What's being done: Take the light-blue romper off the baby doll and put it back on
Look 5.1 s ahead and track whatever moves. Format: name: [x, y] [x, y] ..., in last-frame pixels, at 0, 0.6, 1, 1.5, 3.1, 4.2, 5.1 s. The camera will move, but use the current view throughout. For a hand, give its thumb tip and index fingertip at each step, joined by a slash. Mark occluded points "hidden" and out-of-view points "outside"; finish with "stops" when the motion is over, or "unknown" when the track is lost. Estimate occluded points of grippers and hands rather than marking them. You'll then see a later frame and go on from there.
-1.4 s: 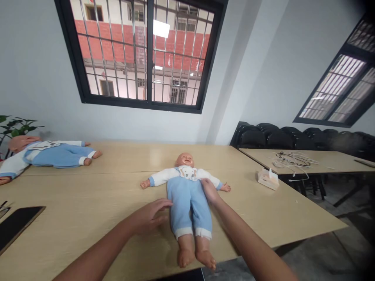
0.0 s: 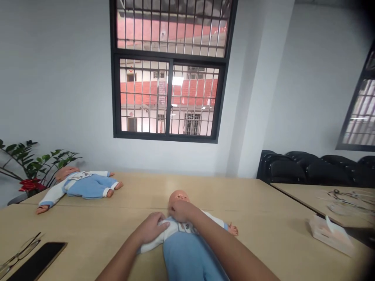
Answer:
baby doll in white bodysuit: [185, 238] [187, 238] [194, 233] [196, 230] [189, 250] [179, 231] [172, 223]
light-blue romper: [187, 251] [194, 251] [199, 250] [197, 245] [183, 263] [189, 248] [183, 241]
left hand: [169, 222]/[165, 223] [168, 224]/[164, 229] [173, 235]/[170, 234] [165, 253]/[168, 230] [208, 227]/[208, 225] [189, 212]/[183, 209] [179, 205]/[177, 200]
right hand: [171, 212]/[172, 215] [177, 225]/[177, 224] [182, 209]/[184, 206] [189, 202]/[190, 201] unknown

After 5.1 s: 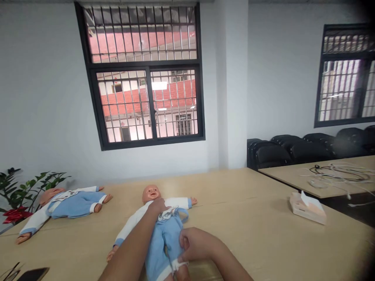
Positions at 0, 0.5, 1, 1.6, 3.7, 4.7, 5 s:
baby doll in white bodysuit: [162, 226] [162, 227] [161, 225] [158, 234] [158, 226] stops
light-blue romper: [166, 241] [166, 242] [163, 242] [161, 247] hidden [153, 229] [159, 179]
left hand: [168, 207]/[166, 202] [168, 206]/[167, 202] [168, 206]/[167, 202] [157, 202]/[158, 204] [158, 219]/[157, 209] [139, 192]/[143, 192] [126, 188]/[133, 183]
right hand: [182, 264]/[185, 250] outside [174, 264]/[177, 270] [195, 280]/outside unknown

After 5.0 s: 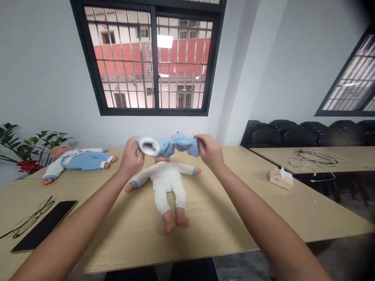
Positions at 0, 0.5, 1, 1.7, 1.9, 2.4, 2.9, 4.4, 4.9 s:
light-blue romper: [169, 145] [166, 185] [166, 185] [166, 187] [166, 186] [163, 189] stops
left hand: [144, 149]/[149, 146] [144, 195]/[148, 189] [146, 194]/[148, 192] [158, 182]/[162, 176] [156, 181]/[159, 176] [155, 181]/[156, 166] [152, 177]/[152, 167] [156, 182]/[154, 183] [159, 185]/[157, 186]

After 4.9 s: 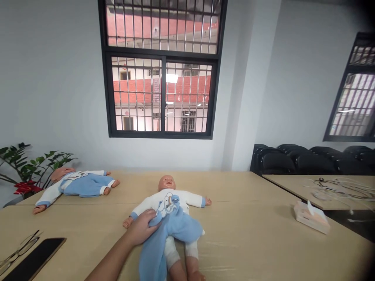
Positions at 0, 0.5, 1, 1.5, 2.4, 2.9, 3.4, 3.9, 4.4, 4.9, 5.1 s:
light-blue romper: [168, 227] [168, 228] [168, 230] [174, 225] [179, 252] [184, 249] [183, 247] [188, 257] outside outside [187, 277]
left hand: [162, 221]/[159, 222] [159, 214]/[159, 214] [160, 218]/[163, 212] [155, 208]/[158, 205] [168, 244]/[172, 225] [166, 225]/[172, 220] [161, 224]/[172, 216] [173, 241]/[178, 230] outside outside [170, 254]/[173, 250]

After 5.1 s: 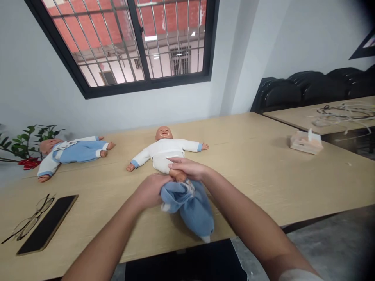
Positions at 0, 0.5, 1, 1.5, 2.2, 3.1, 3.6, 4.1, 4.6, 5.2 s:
light-blue romper: [189, 204] [184, 197] [182, 194] [178, 190] [179, 188] [179, 170] [182, 173] [181, 174] [175, 177] [169, 178]
left hand: [172, 192]/[174, 189] [158, 174]/[155, 173] [159, 166]/[157, 163] [156, 167]/[161, 160] [157, 170]/[153, 156] [167, 186]/[169, 177] [168, 201]/[164, 193] [171, 184]/[163, 175] [157, 165]/[158, 160] [157, 166]/[158, 160]
right hand: [167, 165]/[164, 161] [166, 156]/[171, 148] [169, 157]/[175, 146] [167, 161]/[167, 147] [171, 151]/[163, 152] [181, 149]/[178, 152] [187, 153]/[186, 148] [178, 153]/[173, 152] [178, 171]/[179, 169] [173, 173]/[173, 169]

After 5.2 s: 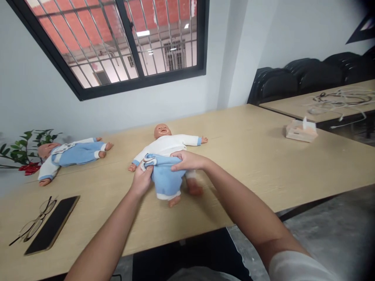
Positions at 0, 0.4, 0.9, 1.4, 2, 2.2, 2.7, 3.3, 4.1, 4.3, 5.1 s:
light-blue romper: [166, 173] [169, 170] [170, 172] [163, 168] [174, 180] [165, 172] [176, 183] [169, 178] [169, 173] [170, 170] hidden
left hand: [155, 163]/[156, 157] [167, 173]/[166, 163] [169, 186]/[168, 162] [153, 160]/[153, 154] [171, 187]/[174, 179] [163, 170]/[163, 156] [174, 189]/[181, 189] [161, 171]/[151, 168] [155, 168]/[151, 169] [157, 168]/[160, 163] unknown
right hand: [170, 169]/[170, 165] [172, 153]/[172, 152] [174, 157]/[173, 157] [180, 171]/[191, 174] [175, 150]/[173, 150] [182, 142]/[182, 149] [179, 144]/[182, 147] [169, 159]/[175, 144] [165, 154]/[176, 141] [167, 150]/[178, 142] [170, 150]/[175, 143]

